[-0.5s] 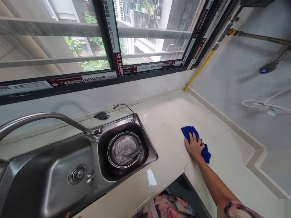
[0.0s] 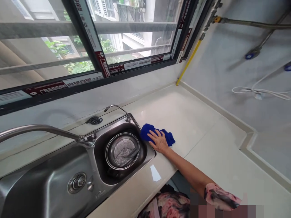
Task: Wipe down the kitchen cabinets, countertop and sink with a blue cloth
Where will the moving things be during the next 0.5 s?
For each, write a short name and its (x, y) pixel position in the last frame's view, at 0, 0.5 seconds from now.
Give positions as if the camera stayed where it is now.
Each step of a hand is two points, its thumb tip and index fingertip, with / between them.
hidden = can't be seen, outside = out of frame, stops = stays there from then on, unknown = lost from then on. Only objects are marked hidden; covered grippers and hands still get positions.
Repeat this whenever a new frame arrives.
blue cloth: (157, 136) (195, 155)
right hand: (150, 142)/(148, 135) (188, 159)/(184, 151)

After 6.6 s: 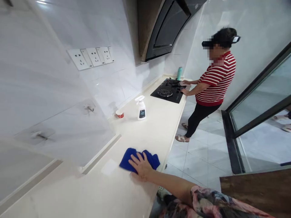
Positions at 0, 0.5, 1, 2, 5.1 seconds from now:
blue cloth: (140, 160) (130, 208) (130, 217) (126, 200) (172, 114)
right hand: (131, 175)/(129, 161) (138, 201)/(130, 190) (137, 190)/(135, 188) (135, 173)/(130, 170) (166, 114)/(165, 111)

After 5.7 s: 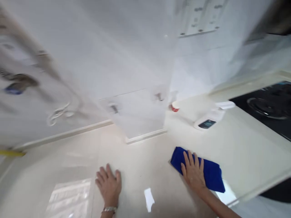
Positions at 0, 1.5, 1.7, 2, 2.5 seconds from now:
blue cloth: (198, 169) (93, 144) (76, 150) (58, 154) (21, 187)
right hand: (182, 164)/(184, 151) (78, 143)/(87, 135) (60, 152)/(69, 143) (40, 160)/(49, 150) outside/(2, 195)

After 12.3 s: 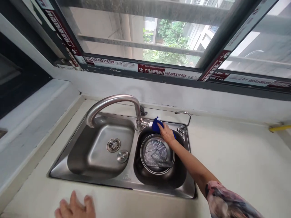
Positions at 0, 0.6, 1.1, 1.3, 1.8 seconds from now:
blue cloth: (160, 127) (142, 141) (132, 125) (138, 128) (131, 175)
right hand: (162, 130)/(158, 124) (141, 136)/(143, 131) (127, 129)/(125, 124) (133, 131)/(134, 127) (130, 174)/(128, 168)

